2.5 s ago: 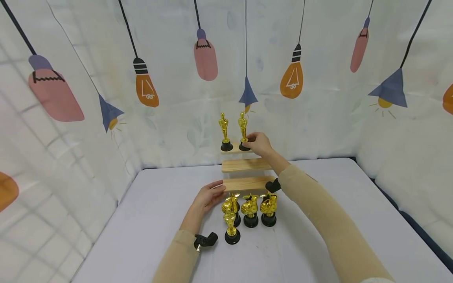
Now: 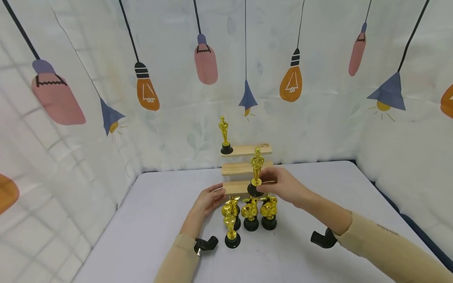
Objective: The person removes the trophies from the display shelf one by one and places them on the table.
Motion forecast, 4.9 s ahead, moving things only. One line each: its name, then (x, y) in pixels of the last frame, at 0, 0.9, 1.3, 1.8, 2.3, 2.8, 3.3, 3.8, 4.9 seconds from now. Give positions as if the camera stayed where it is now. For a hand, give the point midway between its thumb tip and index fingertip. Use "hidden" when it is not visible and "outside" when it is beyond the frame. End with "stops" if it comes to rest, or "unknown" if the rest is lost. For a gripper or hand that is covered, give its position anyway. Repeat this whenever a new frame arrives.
gold statuette trophy with black base: (256, 172) (258, 198) (254, 213) (251, 223) (251, 227) stops
right hand: (250, 185) (250, 214) (247, 226) (244, 236) (245, 239) (246, 241) (245, 242) (249, 241) (258, 203)

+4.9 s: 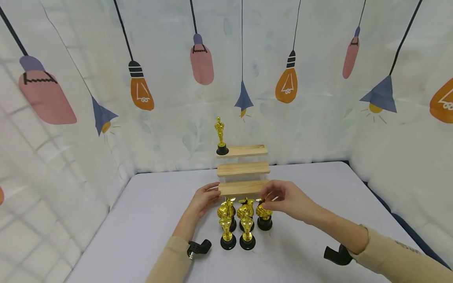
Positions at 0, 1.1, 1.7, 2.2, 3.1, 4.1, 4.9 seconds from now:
gold statuette trophy with black base: (220, 136) (220, 136) (220, 136) (220, 136) (220, 136) (224, 135) (231, 132)
right hand: (255, 204) (241, 156) (228, 147) (220, 143) (214, 145) (218, 144) (223, 142)

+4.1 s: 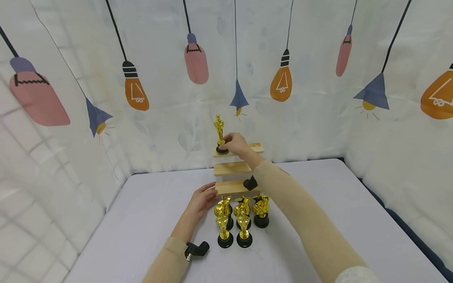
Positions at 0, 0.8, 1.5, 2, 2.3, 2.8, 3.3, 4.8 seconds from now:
gold statuette trophy with black base: (220, 134) (226, 131) (229, 136) (238, 146) (244, 152) (255, 163) (265, 179) (267, 223)
right hand: (213, 143) (219, 142) (222, 148) (232, 158) (237, 165) (246, 179) (256, 194) (260, 236)

